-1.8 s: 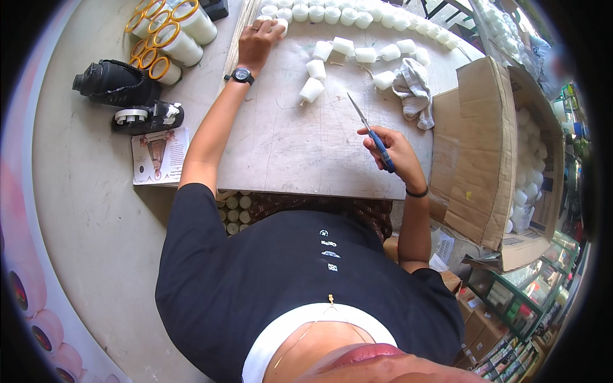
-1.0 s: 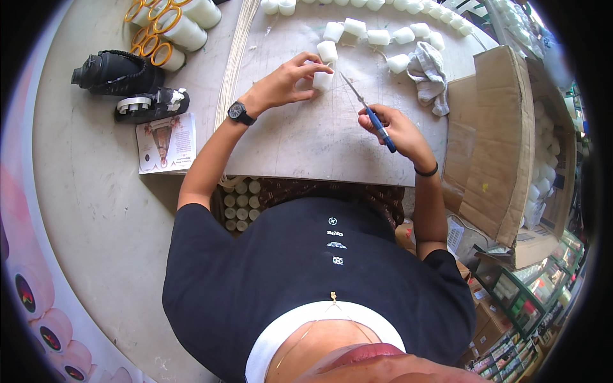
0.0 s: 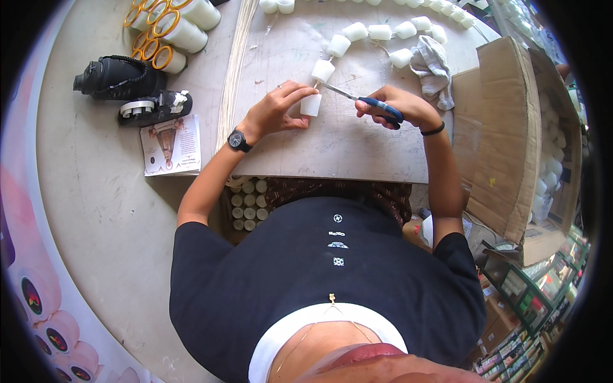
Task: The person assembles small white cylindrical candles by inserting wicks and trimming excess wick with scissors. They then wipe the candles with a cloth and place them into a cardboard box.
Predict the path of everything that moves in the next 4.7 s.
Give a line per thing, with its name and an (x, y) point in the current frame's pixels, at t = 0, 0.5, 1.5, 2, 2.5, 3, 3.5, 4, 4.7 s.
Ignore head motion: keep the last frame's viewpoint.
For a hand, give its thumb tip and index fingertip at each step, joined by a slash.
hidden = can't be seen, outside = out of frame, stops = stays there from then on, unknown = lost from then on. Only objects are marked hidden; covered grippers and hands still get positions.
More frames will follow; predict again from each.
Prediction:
blue-handled scissors: (366, 101) (353, 105) (384, 116) (386, 129) (382, 117) (365, 90) (359, 84) (401, 85) (400, 107)
small white candle: (310, 104) (309, 116) (292, 59) (305, 0) stops
small white candle: (323, 71) (323, 80) (316, 76) (316, 76) (315, 82) (318, 86) (314, 87) (308, 24) (333, 0)
small white candle: (338, 46) (346, 59) (340, 58) stops
small white candle: (355, 32) (360, 41) stops
left hand: (306, 118)/(318, 92) (307, 132)/(319, 103) (297, 75)/(297, 46) (304, 8)/outside (308, 100)/(331, 75) (307, 97)/(331, 77) (310, 97)/(332, 78) (308, 42)/(317, 17) (337, 58)/(345, 41)
right hand: (355, 102)/(367, 120) (342, 107)/(353, 126) (383, 117)/(374, 134) (382, 131)/(374, 141) (376, 118)/(375, 132) (356, 91)/(363, 111) (347, 85)/(356, 100) (393, 85)/(384, 98) (391, 109)/(387, 121)

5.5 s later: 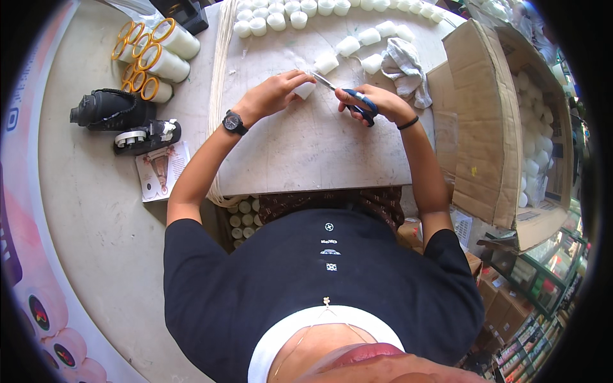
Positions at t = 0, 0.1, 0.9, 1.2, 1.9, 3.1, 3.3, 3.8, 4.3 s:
blue-handled scissors: (345, 93) (345, 91) (368, 102) (368, 118) (374, 113) (356, 80) (354, 79) (378, 94) (385, 113)
small white candle: (305, 88) (305, 88) (302, 44) (314, 17) (308, 16) stops
small white candle: (326, 63) (326, 63) (326, 63) (326, 63) (326, 63) (319, 78) (320, 79) (313, 24) (326, 14)
left hand: (299, 99)/(315, 81) (299, 99)/(315, 81) (302, 57)/(309, 37) (314, 27)/(319, 18) (321, 37)/(318, 24) (315, 91)/(331, 70) (316, 91)/(331, 70) (321, 40)/(310, 18) (339, 40)/(335, 30)
right hand: (337, 91)/(347, 114) (336, 89)/(346, 111) (355, 102)/(364, 119) (356, 118)/(367, 132) (362, 117)/(364, 125) (347, 77)/(355, 98) (344, 82)/(355, 95) (364, 95)/(373, 111) (370, 113)/(375, 126)

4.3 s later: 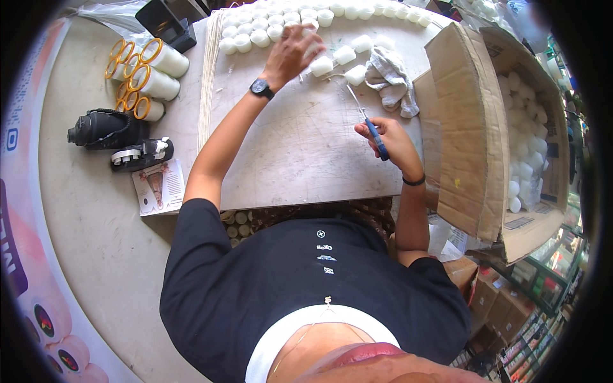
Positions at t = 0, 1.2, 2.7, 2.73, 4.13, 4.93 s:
blue-handled scissors: (370, 125) (351, 96) (387, 127) (386, 127) (340, 124) (359, 148)
small white candle: (321, 66) (311, 85) (325, 30) stops
small white candle: (344, 55) (344, 55) (330, 65) (330, 66) (292, 119) (347, 14)
small white candle: (361, 44) (361, 44) (361, 44) (361, 44) (306, 87) (308, 87)
small white candle: (383, 42) (383, 42) (383, 42) (383, 42) (327, 72) (320, 81)
small white candle: hidden hidden hidden hidden (350, 61) (340, 70)
left hand: (323, 52)/(318, 42) (304, 92)/(319, 74) (333, 73)/(341, 65) (330, 76)/(338, 67) (287, 128)/(306, 107) (344, 18)/(345, 16)
right hand: (354, 127)/(361, 138) (339, 95)/(351, 114) (375, 129)/(373, 132) (373, 129)/(372, 133) (328, 129)/(342, 142) (347, 156)/(356, 159)

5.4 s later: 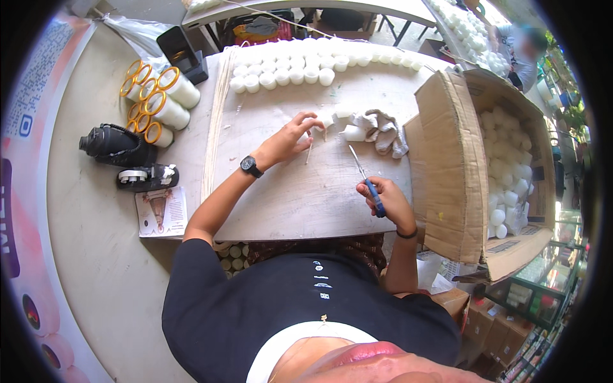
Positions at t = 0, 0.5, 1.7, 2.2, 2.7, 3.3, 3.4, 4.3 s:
blue-handled scissors: (368, 183) (332, 176) (323, 161) (349, 181) (355, 192) (343, 160) (342, 154) (337, 146)
small white candle: (304, 137) (293, 155) (293, 159) (337, 81) (338, 78) stops
small white candle: (324, 121) (324, 121) (324, 121) (324, 121) (324, 121) (302, 134) stops
left hand: (315, 144)/(321, 130) (286, 166)/(304, 143) (287, 168)/(306, 148) (330, 92)/(339, 74) (340, 82)/(344, 70) (301, 143)/(317, 127) (298, 142)/(319, 127) (295, 133)/(318, 129)
right hand: (356, 188)/(358, 193) (327, 175)/(334, 195) (314, 158)/(322, 177) (337, 181)/(349, 197) (343, 195)/(349, 204) (335, 158)/(341, 180) (334, 153)/(341, 176) (328, 139)/(335, 162)

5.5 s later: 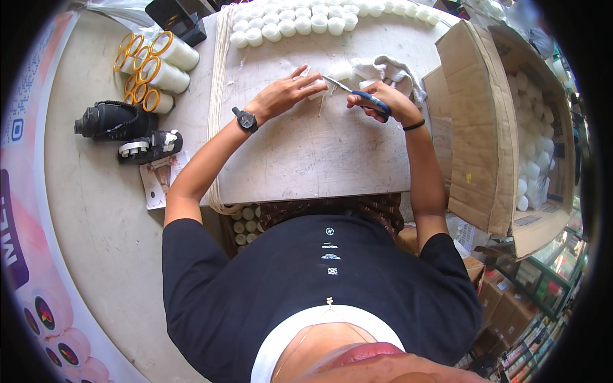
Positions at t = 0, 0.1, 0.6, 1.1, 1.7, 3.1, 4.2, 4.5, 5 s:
blue-handled scissors: (356, 94) (355, 93) (371, 129) (368, 150) (370, 151) (361, 128) (345, 129) (336, 135) (339, 135)
small white candle: (315, 90) (313, 91) (357, 28) (363, 19) stops
small white candle: (340, 72) (340, 72) (340, 72) (340, 72) (340, 68) (312, 101) (298, 94) (309, 85) (382, 27)
small white candle: (363, 68) (363, 68) (363, 68) (363, 68) (363, 68) (338, 83) (324, 79) stops
small white candle: (371, 87) (371, 87) (371, 87) (371, 87) (371, 87) (363, 87) (353, 77) stops
left hand: (302, 89)/(328, 83) (299, 89)/(324, 83) (352, 37)/(365, 18) (360, 28)/(369, 17) (342, 71)/(347, 51) (303, 109)/(321, 94) (292, 106)/(300, 84) (307, 103)/(313, 78) (305, 95)/(273, 53)
right hand: (345, 98)/(354, 108) (345, 97)/(353, 110) (360, 131)/(362, 141) (355, 158)/(359, 163) (357, 157)/(361, 162) (355, 121)/(357, 145) (343, 145)/(351, 129) (341, 140)/(346, 118) (374, 34)/(386, 26)

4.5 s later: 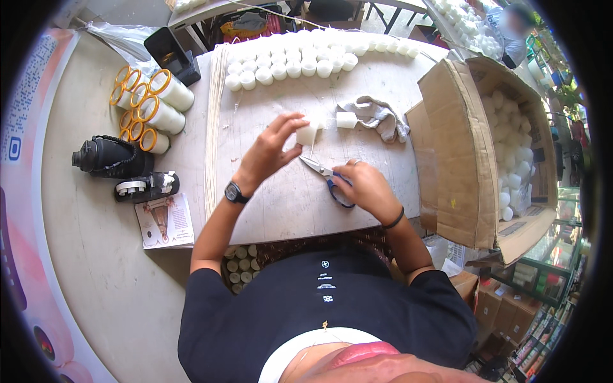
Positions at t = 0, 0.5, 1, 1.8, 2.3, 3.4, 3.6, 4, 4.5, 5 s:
blue-handled scissors: (329, 176) (331, 176) (331, 176) (331, 176) (331, 176) (360, 171) (353, 159) (344, 143) stops
small white candle: (306, 133) (369, 70) (378, 51) (356, 54) stops
left hand: (301, 148)/(307, 124) (299, 139)/(270, 99) (282, 132)/(261, 100) (283, 132)/(264, 102) (288, 133)/(281, 111) (304, 136)/(325, 123) (300, 133)/(321, 122) stops
right hand: (333, 180)/(337, 159) (360, 75)/(371, 66) (371, 53)/(386, 46) (352, 61)/(363, 52) (360, 59)/(368, 56) (360, 181)/(353, 171) (356, 162)/(345, 168) (345, 143)/(338, 155) (341, 144)/(340, 151) (340, 146)/(340, 154)

